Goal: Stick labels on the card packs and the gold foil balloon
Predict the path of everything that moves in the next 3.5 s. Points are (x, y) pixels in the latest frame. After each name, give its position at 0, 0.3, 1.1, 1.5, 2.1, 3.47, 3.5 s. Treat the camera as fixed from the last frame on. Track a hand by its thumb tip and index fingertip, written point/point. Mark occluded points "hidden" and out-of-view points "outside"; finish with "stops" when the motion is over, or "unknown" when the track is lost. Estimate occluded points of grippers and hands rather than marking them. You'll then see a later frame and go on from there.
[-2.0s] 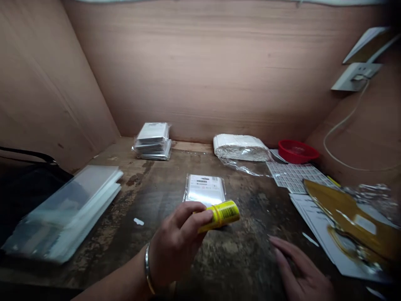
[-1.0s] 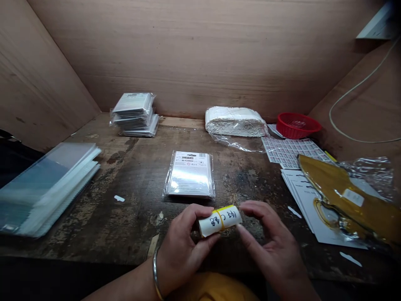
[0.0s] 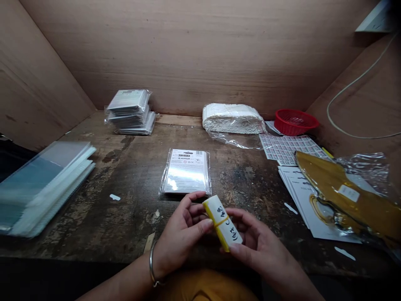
roll of yellow barcode labels: (222, 222) (219, 218) (218, 223) (217, 224) (216, 224) (213, 233) (213, 233)
yellow rubber band: (221, 222) (218, 215) (218, 219) (218, 220) (215, 221) (244, 202) (244, 205)
left hand: (214, 222)/(207, 198) (213, 213)/(211, 196) (216, 218)/(220, 206) (215, 216)/(221, 205) (211, 216)/(218, 207) (211, 231)/(225, 215) (211, 231)/(225, 216)
right hand: (231, 245)/(223, 213) (216, 238)/(224, 211) (242, 228)/(239, 228) (229, 230)/(226, 227) (234, 225)/(230, 225) (246, 202)/(250, 205) (250, 200)/(253, 204)

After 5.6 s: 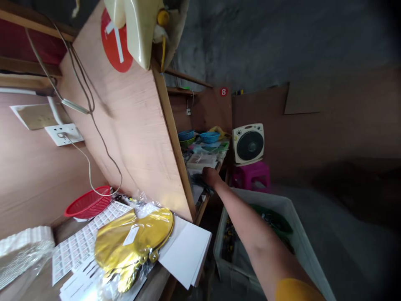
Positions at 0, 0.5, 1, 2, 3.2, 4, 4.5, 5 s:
right hand: (201, 176)/(202, 172) (188, 162)/(189, 159) unknown

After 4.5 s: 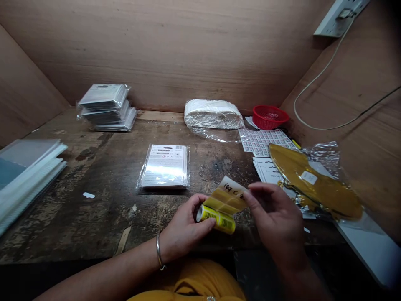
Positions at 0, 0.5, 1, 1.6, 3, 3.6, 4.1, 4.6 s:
roll of yellow barcode labels: (217, 217) (220, 224) (219, 225) (235, 188) (234, 187) (229, 185) (224, 187) (225, 185)
left hand: (220, 221)/(214, 205) (218, 227)/(203, 184) (218, 228)/(206, 186) (224, 195)/(230, 189) (222, 185)/(230, 175) (228, 191)/(221, 193) (224, 195)/(219, 198) (223, 193)/(220, 196)
right hand: (245, 194)/(247, 189) (239, 180)/(241, 180) (237, 181)/(237, 181) (258, 192)/(258, 188) (240, 184)/(243, 175) (236, 185)/(239, 177) (233, 188)/(235, 180) (235, 184)/(236, 178)

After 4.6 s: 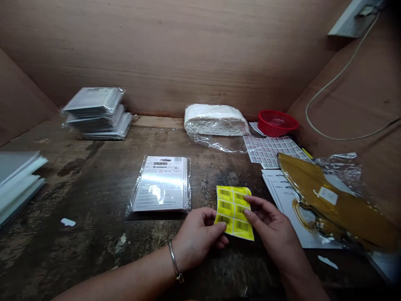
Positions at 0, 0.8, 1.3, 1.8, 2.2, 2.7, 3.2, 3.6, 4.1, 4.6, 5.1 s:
roll of yellow barcode labels: (234, 210) (234, 204) (233, 205) (233, 202) (233, 205) (233, 204) (232, 202) (234, 202) stops
single yellow barcode label: hidden hidden hidden hidden hidden hidden hidden (227, 226) (245, 233) (214, 243) (187, 224)
left hand: (234, 224)/(228, 225) (225, 208)/(233, 223) (224, 212)/(236, 225) (223, 213)/(233, 224) (221, 212)/(233, 224) (226, 210)/(234, 222) (224, 211)/(233, 222) (228, 210)/(230, 227) (223, 229)/(221, 229) (207, 232)/(203, 242) (177, 218)/(176, 229)
right hand: (247, 210)/(246, 200) (233, 226)/(230, 219) (234, 227)/(232, 223) (232, 227)/(227, 222) (241, 222)/(235, 214) (237, 228)/(232, 220) (235, 228)/(229, 219) (241, 239)/(234, 239) (251, 227)/(248, 225) (220, 236)/(215, 227) (205, 224)/(203, 230)

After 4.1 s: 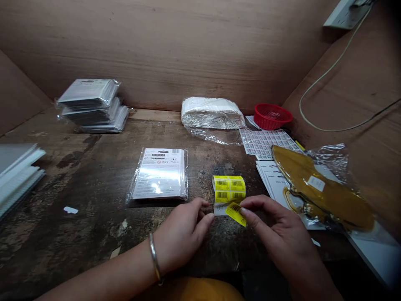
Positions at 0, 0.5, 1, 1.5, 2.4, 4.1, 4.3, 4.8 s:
single yellow barcode label: (236, 213) (208, 221) (184, 206) (167, 208) (165, 208) (167, 197) (159, 215) (176, 207)
plastic-wrapped white card pack: (159, 175) (159, 175) (159, 175) (159, 175) (159, 175) (145, 203) (132, 203) (132, 203)
left hand: (217, 210)/(216, 212) (202, 212)/(199, 221) (174, 201)/(173, 211) (159, 203)/(159, 213) (154, 202)/(157, 215) (110, 215)/(115, 194) (101, 221)/(109, 222) (92, 240)/(102, 229)
right hand: (241, 208)/(239, 206) (213, 215)/(209, 208) (200, 205)/(198, 212) (173, 205)/(178, 208) (171, 206)/(177, 210) (169, 196)/(176, 201) (164, 211)/(169, 215) unknown

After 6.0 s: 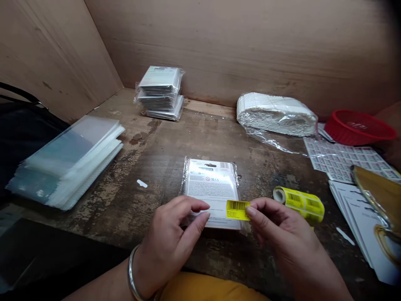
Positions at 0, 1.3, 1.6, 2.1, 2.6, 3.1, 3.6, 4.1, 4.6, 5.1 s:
single yellow barcode label: (238, 210) (221, 215) (223, 214) (224, 210) (225, 211) (230, 204) (243, 199) (231, 202) (248, 201) (235, 207)
left hand: (204, 214)/(208, 210) (211, 211)/(209, 219) (204, 208)/(204, 215) (198, 215)/(204, 211) (203, 211)/(207, 210) (193, 212)/(194, 214) (204, 246)/(216, 233) (200, 240)/(211, 219) (198, 234)/(211, 215) (194, 244)/(205, 225)
right hand: (247, 207)/(246, 217) (228, 213)/(232, 225) (231, 210)/(234, 221) (231, 208)/(234, 220) (232, 207)/(235, 220) (234, 203)/(237, 213) (250, 200)/(252, 206) (238, 201)/(239, 206) (256, 203)/(258, 207) (241, 206)/(242, 211)

